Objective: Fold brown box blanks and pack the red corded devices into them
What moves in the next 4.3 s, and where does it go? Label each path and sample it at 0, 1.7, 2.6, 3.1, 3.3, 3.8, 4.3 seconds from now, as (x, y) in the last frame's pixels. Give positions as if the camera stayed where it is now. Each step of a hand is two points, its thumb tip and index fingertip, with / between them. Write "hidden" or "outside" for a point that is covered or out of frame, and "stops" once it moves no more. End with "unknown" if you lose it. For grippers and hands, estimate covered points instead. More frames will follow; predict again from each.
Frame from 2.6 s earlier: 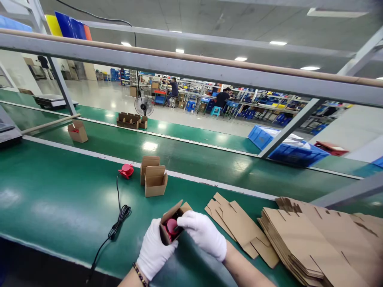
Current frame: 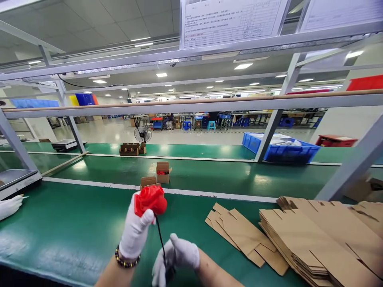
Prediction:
brown cardboard box: (155, 200) (155, 200) (171, 238) (166, 238) (165, 235) (165, 235) (168, 233)
red corded device: (150, 201) hidden (164, 244) (160, 240) (162, 238) (164, 234) (164, 231)
left hand: (150, 210)/(150, 197) (152, 217)/(158, 218) (168, 247)/(159, 230) (166, 243)/(161, 227) (166, 265)/(158, 260) (172, 269)/(175, 277) (168, 243)/(164, 233)

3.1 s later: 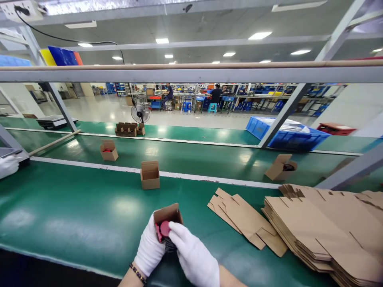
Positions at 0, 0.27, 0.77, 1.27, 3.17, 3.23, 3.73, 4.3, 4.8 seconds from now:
brown cardboard box: (168, 222) (167, 219) (167, 219) (171, 218) (161, 212) (162, 211) (175, 153) (169, 149) (169, 149)
red corded device: (164, 230) (167, 226) (172, 227) (172, 229) (158, 216) (159, 215) (173, 153) (167, 150) (167, 150)
brown cardboard box blank: (249, 221) (249, 221) (249, 221) (249, 221) (249, 221) (249, 221) (249, 221) (242, 210) (217, 234)
left hand: (168, 226)/(162, 211) (168, 247)/(160, 241) (176, 254)/(179, 259) (170, 225)/(166, 216) (170, 226)/(161, 219) (170, 224)/(162, 217) (170, 217)/(166, 201) (170, 211)/(167, 203) (197, 223)/(191, 206)
right hand: (178, 247)/(165, 230) (180, 251)/(181, 248) (178, 268)/(161, 259) (170, 236)/(168, 240) (175, 217)/(172, 215) (175, 220)/(171, 215) (173, 168)/(175, 164) (228, 187)/(232, 187) (204, 203)/(201, 208)

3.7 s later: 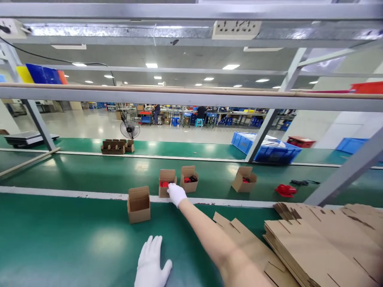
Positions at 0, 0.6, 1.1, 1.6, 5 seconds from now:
brown cardboard box blank: (254, 249) (244, 246) outside outside (159, 262)
left hand: (164, 264)/(158, 239) (163, 253)/(159, 241) (198, 279)/(188, 247) (188, 285)/(172, 251) outside/(148, 261)
right hand: (165, 194)/(167, 189) (225, 214)/(229, 214) (204, 245)/(201, 252) (191, 279)/(182, 274) (180, 199)/(182, 209)

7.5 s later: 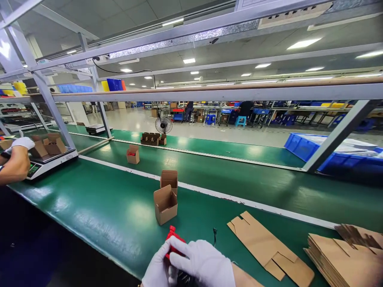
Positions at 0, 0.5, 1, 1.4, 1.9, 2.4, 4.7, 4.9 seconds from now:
brown cardboard box blank: (165, 204) (165, 204) (185, 228) (191, 233) (191, 233) (191, 232) outside (199, 276)
red corded device: (175, 243) (182, 238) (183, 235) (188, 237) (193, 233) (188, 238) (214, 283) (250, 253)
right hand: (182, 269)/(173, 259) (188, 246)/(179, 234) (195, 252)/(182, 233) (197, 263)/(185, 237) (188, 277)/(178, 239) (193, 266)/(180, 239) (250, 286)/(240, 274) (271, 220)/(263, 221)

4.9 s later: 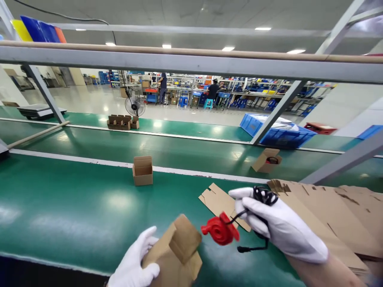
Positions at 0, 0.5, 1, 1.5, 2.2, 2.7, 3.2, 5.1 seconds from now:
brown cardboard box blank: (175, 257) (151, 230) (153, 229) (152, 227) (142, 209) stops
red corded device: (221, 230) (201, 202) (200, 201) (199, 200) (195, 201) (195, 235) (187, 209) (170, 236)
left hand: (156, 263)/(152, 226) (143, 251)/(144, 230) (144, 252)/(145, 233) (146, 247)/(145, 226) (136, 229)/(121, 213) (206, 228)/(198, 224) (185, 201)/(185, 203) (141, 232)/(124, 218)
right hand: (239, 196)/(229, 195) (215, 188)/(212, 186) unknown

